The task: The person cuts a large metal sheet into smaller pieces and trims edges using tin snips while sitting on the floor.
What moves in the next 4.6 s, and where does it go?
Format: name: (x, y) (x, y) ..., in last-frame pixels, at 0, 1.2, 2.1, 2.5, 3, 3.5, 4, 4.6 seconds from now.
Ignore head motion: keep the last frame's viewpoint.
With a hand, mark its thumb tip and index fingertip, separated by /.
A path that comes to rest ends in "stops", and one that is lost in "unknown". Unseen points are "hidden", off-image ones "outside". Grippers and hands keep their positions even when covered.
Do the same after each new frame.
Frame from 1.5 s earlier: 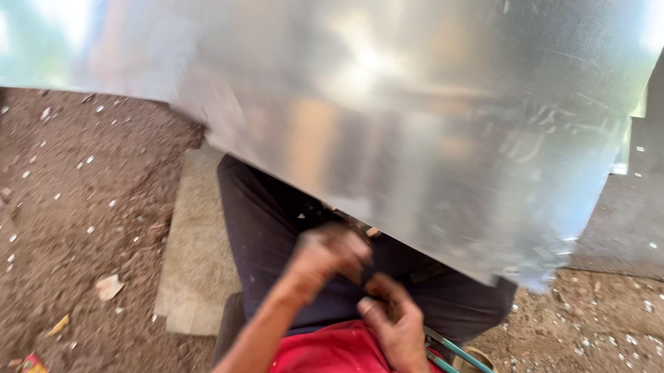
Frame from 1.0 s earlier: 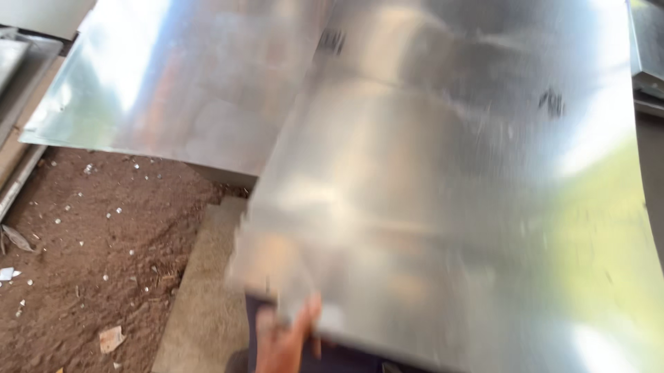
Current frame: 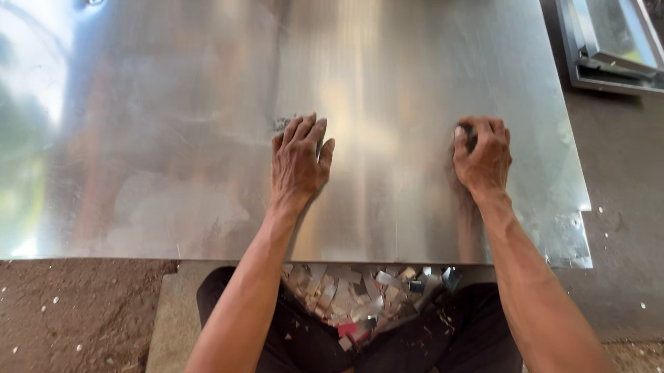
large shiny metal sheet: (311, 119) (300, 157) (337, 221) (331, 239) (321, 235) (293, 241) (288, 266) (267, 289)
left hand: (333, 150)/(324, 129) (334, 351)/(341, 341) (253, 343)/(255, 355) (284, 365)/outside (154, 353)/(167, 349) (313, 362)/(316, 356) outside/(276, 367) outside/(251, 370)
right hand: (460, 144)/(464, 136) (569, 264)/(593, 274) (570, 346)/(567, 333) (626, 339)/(617, 327) outside outside outside outside

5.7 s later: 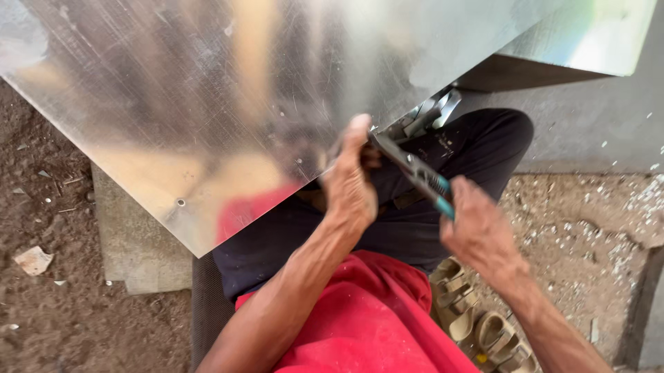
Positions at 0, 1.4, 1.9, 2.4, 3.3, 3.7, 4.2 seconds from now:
large shiny metal sheet: (259, 88) (277, 60) (249, 100) (271, 44) (281, 70) (258, 65) (295, 71)
tin snips with teal handles: (417, 174) (392, 290) stops
small dark notched marking gauge: (389, 216) (389, 216) (404, 212) (419, 208) (445, 176) (414, 197) (382, 218)
left hand: (360, 132)/(361, 133) (141, 197)/(145, 187) (158, 301)/(169, 284) (327, 182)/(329, 188) (363, 198)/(364, 203) (350, 198)/(349, 189) (353, 191)/(353, 192)
right hand: (452, 221)/(455, 216) (388, 150)/(385, 136) (375, 187)/(377, 190) (403, 216)/(421, 199) (451, 198)/(437, 181) (418, 211)/(408, 202) (410, 334)/(416, 302)

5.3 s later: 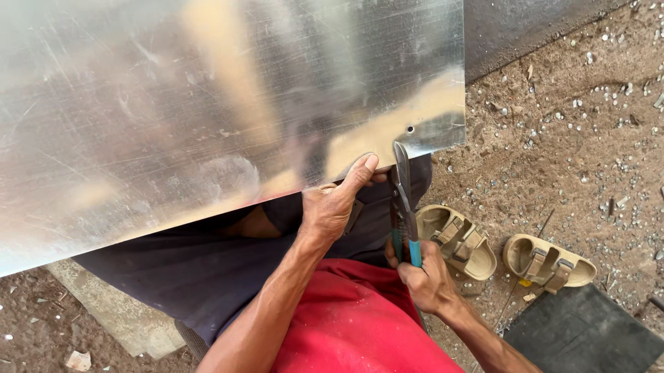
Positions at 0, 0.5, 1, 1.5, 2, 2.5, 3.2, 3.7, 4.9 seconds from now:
large shiny metal sheet: (228, 104) (153, 147) (41, 170) (35, 176) (30, 164) (28, 163) (36, 168) outside (145, 136)
tin snips with teal handles: (405, 212) (367, 265) (131, 331) (101, 336) (58, 336) (64, 325) (157, 325) outside (314, 237)
small rectangular metal strip: hidden hidden hidden (194, 233) (201, 227) (202, 240) (198, 246) stops
left hand: (368, 163)/(367, 150) (175, 242)/(166, 222) (126, 287)/(139, 281) (119, 287)/(133, 284) (139, 284)/(149, 284) (134, 291)/(144, 287) (131, 278)/(152, 285) (32, 342)/(34, 322) (306, 177)/(309, 167)
right hand: (403, 266)/(395, 260) (405, 272)/(393, 251) (274, 307)/(263, 283) (259, 293)/(257, 283) (248, 288)/(249, 277) (257, 268)/(262, 263) (310, 255)/(302, 249) (194, 275)/(192, 261) (333, 296)/(317, 256)

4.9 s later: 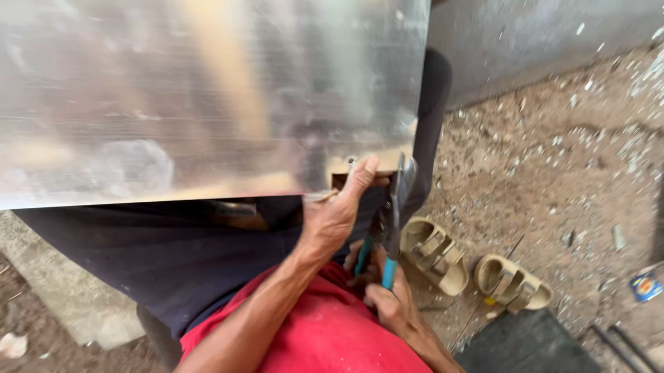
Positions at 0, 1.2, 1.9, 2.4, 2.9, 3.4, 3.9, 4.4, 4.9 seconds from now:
large shiny metal sheet: (218, 98) (162, 111) (146, 109) (71, 28) (273, 36) (351, 38) (242, 91) (101, 46) (210, 75)
tin snips with teal handles: (388, 223) (354, 216) (319, 198) (330, 264) stops
small dark notched marking gauge: (277, 240) (277, 240) (277, 240) (277, 240) (277, 240) (277, 240) (277, 240) (277, 240) (321, 223)
left hand: (370, 165)/(371, 156) (273, 197)/(271, 186) (216, 195)/(213, 186) (214, 251)/(202, 204) (306, 212)/(314, 203) outside (243, 258)/(257, 271) (135, 195)/(157, 221) (298, 183)/(361, 128)
right hand: (374, 290)/(356, 249) (371, 251)/(365, 237) (376, 226)/(373, 224) (363, 234)/(361, 233) (259, 242)/(254, 245) (354, 244)/(359, 248) unknown

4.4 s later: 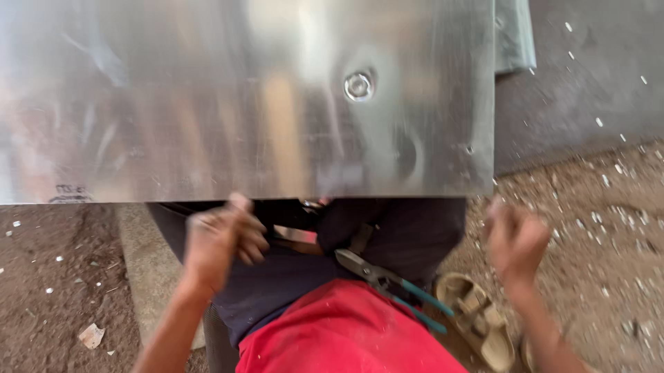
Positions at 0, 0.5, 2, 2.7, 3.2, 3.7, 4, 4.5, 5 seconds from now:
large shiny metal sheet: (249, 98) (314, 115) (314, 115) (314, 115) (314, 115) (314, 115) (314, 115) (270, 174) (226, 175)
tin snips with teal handles: (388, 286) (388, 286) (388, 286) (388, 286) (388, 286) (388, 286) (388, 286) (463, 303) (356, 242)
small dark notched marking gauge: (361, 238) (380, 240) (476, 200) (512, 209) (452, 228) (477, 211) (453, 214) (422, 217) (422, 217)
left hand: (252, 195)/(261, 218) (367, 203)/(424, 157) (393, 184)/(438, 155) (394, 187)/(436, 161) (402, 188)/(442, 159) (398, 187)/(441, 159) (436, 223)/(435, 210) (278, 231)/(265, 203) (293, 259)/(308, 257)
right hand: (483, 203)/(479, 216) (381, 251)/(378, 242) (479, 204)/(487, 193) (516, 228)/(508, 211) (459, 216)/(465, 204) (471, 194)/(477, 188) (449, 269)/(460, 247) (473, 317)/(469, 301) (407, 277)/(404, 261)

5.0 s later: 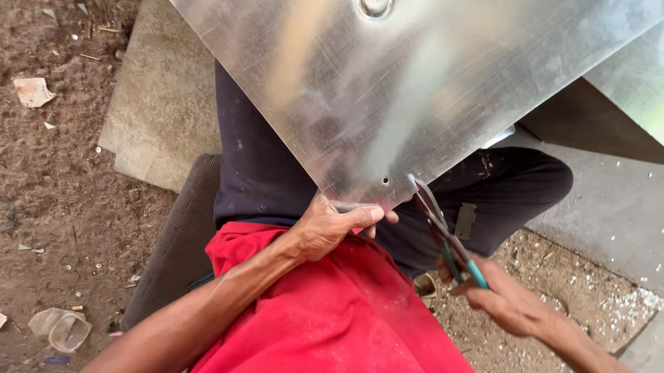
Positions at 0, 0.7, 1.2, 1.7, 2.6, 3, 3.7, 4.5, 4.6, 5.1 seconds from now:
large shiny metal sheet: (394, 78) (407, 101) (530, 120) (508, 130) (497, 105) (500, 93) (444, 54) (556, 99) (561, 102) (543, 108)
tin snips with teal handles: (444, 236) (499, 245) (583, 295) (561, 288) (634, 272) (605, 261) (529, 302) (640, 283) (642, 287) (640, 302)
left hand: (377, 212)/(386, 217) (360, 199)/(356, 206) (520, 226)/(516, 228) (497, 230)/(491, 218) (480, 235)/(478, 230) (482, 234)/(474, 227) (498, 203)/(487, 180) (536, 222)/(529, 216) (539, 224)/(531, 220) (543, 230)/(530, 229)
right hand: (460, 293)/(444, 268) (480, 287)/(475, 284) (436, 328)/(423, 285) (425, 312)/(421, 287) (456, 281)/(440, 268) (454, 287)/(451, 265) (418, 310)/(413, 301) (465, 277)/(462, 252) (469, 278)/(466, 254) (459, 291)/(454, 272)

